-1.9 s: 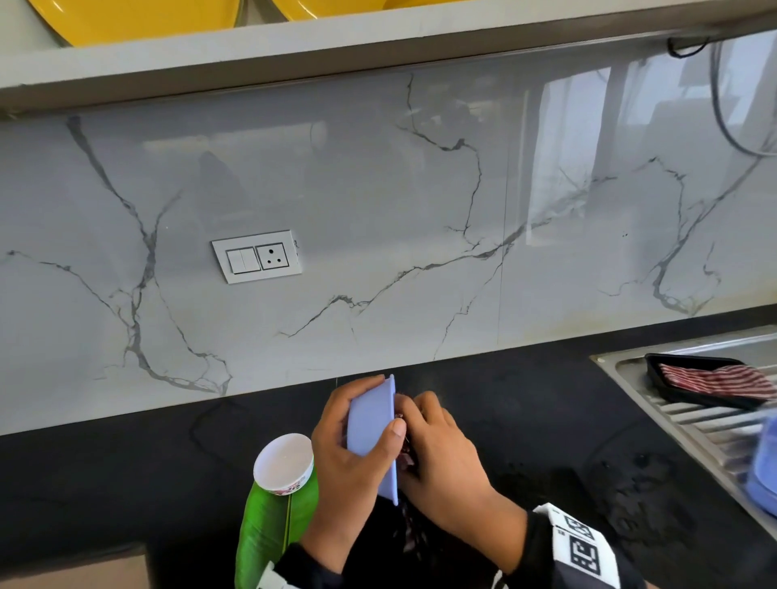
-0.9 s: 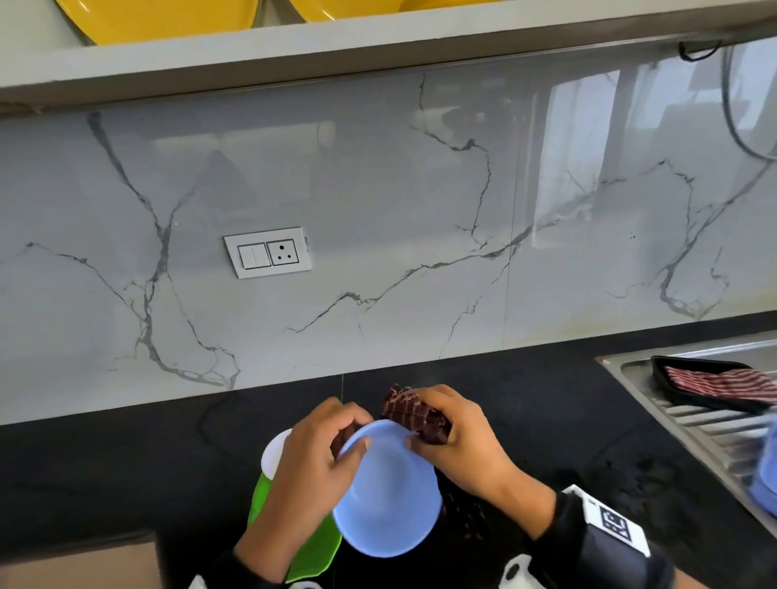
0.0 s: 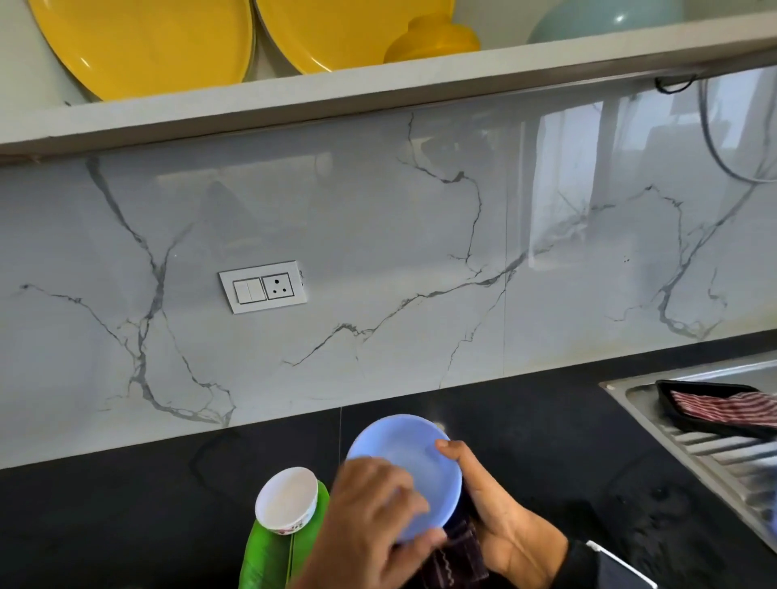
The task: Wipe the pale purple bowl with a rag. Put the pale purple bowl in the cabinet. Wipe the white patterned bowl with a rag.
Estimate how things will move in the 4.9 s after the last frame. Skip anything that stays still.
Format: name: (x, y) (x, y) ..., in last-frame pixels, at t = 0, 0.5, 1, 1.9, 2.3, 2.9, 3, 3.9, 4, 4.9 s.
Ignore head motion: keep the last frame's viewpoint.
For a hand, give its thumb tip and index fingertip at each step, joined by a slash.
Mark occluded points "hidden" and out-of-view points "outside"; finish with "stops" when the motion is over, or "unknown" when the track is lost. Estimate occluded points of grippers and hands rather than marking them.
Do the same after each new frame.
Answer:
pale purple bowl: (407, 468) (413, 347) hidden hidden hidden hidden hidden hidden hidden hidden
white floral-patterned bowl: (287, 500) (287, 500) (287, 500) (287, 500) (287, 500) (287, 500) (287, 500) (420, 458) (444, 448) (683, 342)
maroon checked rag: (456, 553) (456, 438) hidden hidden hidden hidden hidden (436, 487) (437, 488) (561, 448)
left hand: (440, 520)/(424, 509) (387, 384)/(390, 383) unknown
right hand: (421, 454)/(396, 481) (456, 378)/(423, 392) unknown

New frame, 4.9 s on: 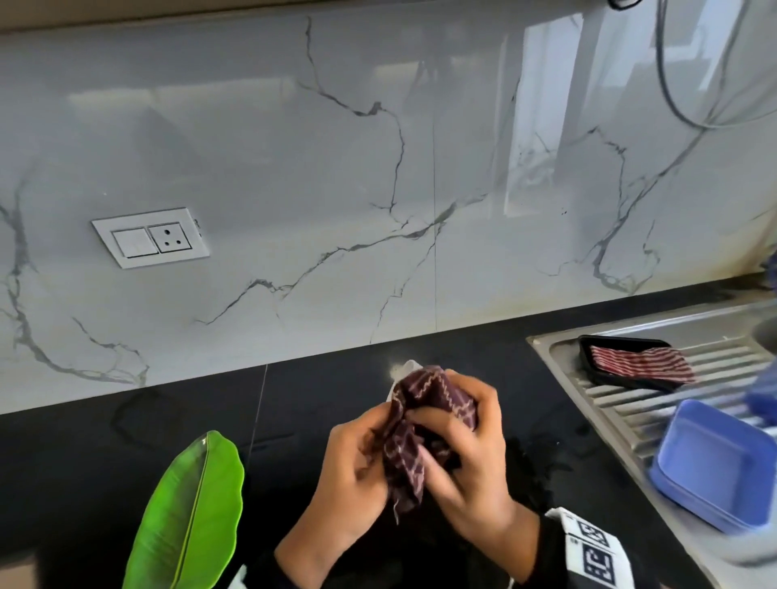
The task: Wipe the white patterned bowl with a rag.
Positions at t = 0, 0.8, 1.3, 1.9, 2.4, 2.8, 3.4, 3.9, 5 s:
white floral-patterned bowl: (401, 379) (434, 374) (439, 393) (483, 438) (418, 467) (370, 468) (353, 523) (357, 475) (369, 437)
maroon checked rag: (422, 431) (470, 452) (477, 471) (514, 474) (452, 440) (435, 419) (354, 476) (370, 446) (411, 491)
left hand: (421, 443)/(433, 420) (445, 427)/(462, 408) (452, 436)/(466, 426) (485, 479)/(478, 445) (448, 498)/(395, 399) (335, 457)/(369, 418) (317, 483)/(393, 433) (346, 481)/(366, 415) (401, 467)/(376, 388)
right hand: (406, 441)/(406, 414) (474, 356)/(411, 402) (468, 380)/(409, 426) (492, 462)/(446, 434) (412, 455)/(409, 410) (427, 447)/(409, 411) (376, 503)/(345, 463) (407, 504)/(367, 468) (408, 506)/(353, 436)

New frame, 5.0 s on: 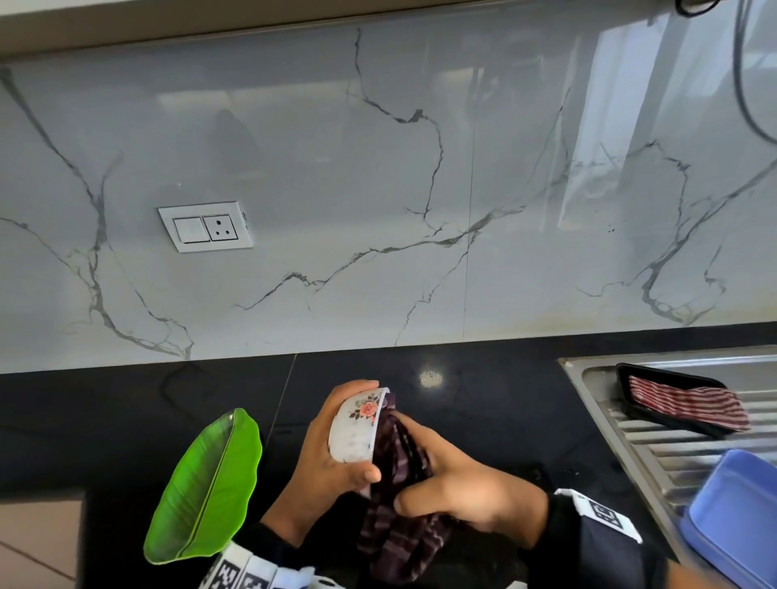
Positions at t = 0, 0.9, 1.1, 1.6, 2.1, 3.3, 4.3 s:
white floral-patterned bowl: (361, 431) (356, 456) (352, 452) (344, 487) (355, 466) (350, 469) (296, 457)
maroon checked rag: (401, 492) (404, 429) (393, 432) (364, 463) (351, 519) (396, 489) (409, 394)
left hand: (390, 466)/(382, 387) (355, 440)/(366, 394) (370, 450)/(365, 392) (340, 474)/(384, 430) (342, 427)/(326, 437) (387, 494)/(378, 417) (271, 499)/(300, 407)
right hand: (395, 505)/(353, 430) (404, 426)/(404, 385) (384, 428)/(384, 394) (357, 492)/(348, 438) (347, 527)/(323, 551) (373, 470)/(357, 482) (437, 392)/(424, 376)

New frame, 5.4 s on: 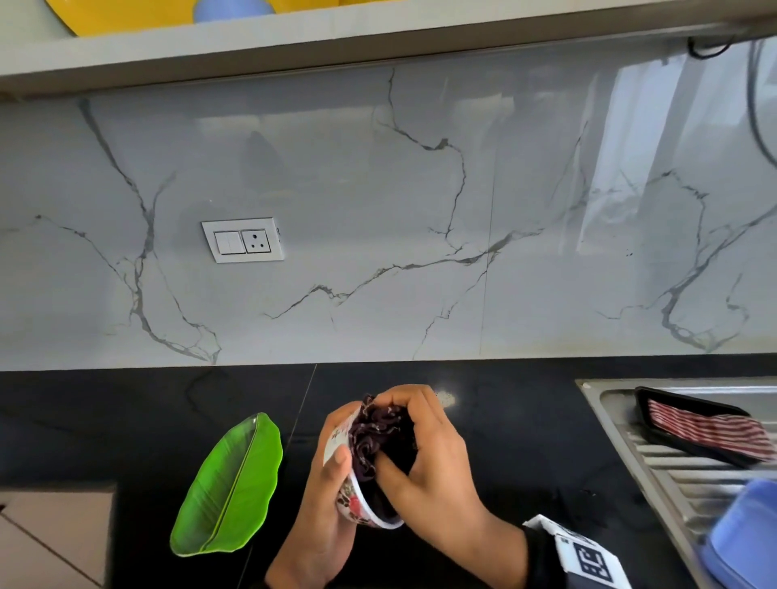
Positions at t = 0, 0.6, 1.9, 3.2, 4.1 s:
white floral-patterned bowl: (354, 471) (359, 459) (364, 449) hidden (295, 401)
maroon checked rag: (382, 446) (352, 519) (404, 449) (282, 446) (358, 407)
left hand: (345, 445)/(368, 414) (300, 436)/(361, 425) (324, 425)/(372, 386) (218, 404)/(316, 403) (274, 398)/(282, 421)
right hand: (381, 457)/(374, 408) (364, 524)/(337, 505) (358, 493)/(340, 441) (253, 478)/(263, 423) (347, 383)/(309, 388)

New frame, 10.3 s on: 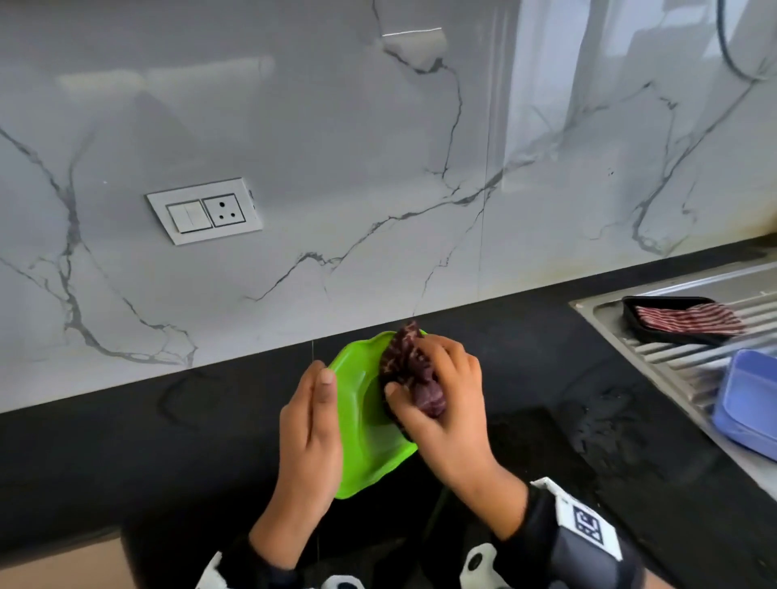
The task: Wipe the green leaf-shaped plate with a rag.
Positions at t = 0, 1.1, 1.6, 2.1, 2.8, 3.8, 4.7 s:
green leaf-shaped plate: (370, 413) (377, 400) (380, 361) (358, 360) (348, 366) (363, 390) (370, 349)
maroon checked rag: (412, 373) (374, 421) (417, 378) (342, 395) (321, 440) (306, 440) (390, 428)
left hand: (331, 366)/(348, 365) (319, 400)/(325, 411) (370, 407)/(356, 449) (298, 368)/(338, 358) (290, 368)/(342, 370) (242, 399)/(327, 373) (365, 387)/(371, 403)
right hand: (385, 397)/(399, 352) (342, 442)/(342, 386) (415, 339)/(379, 356) (314, 429)/(335, 360) (322, 473)/(298, 424) (299, 473)/(279, 418) (383, 349)/(343, 396)

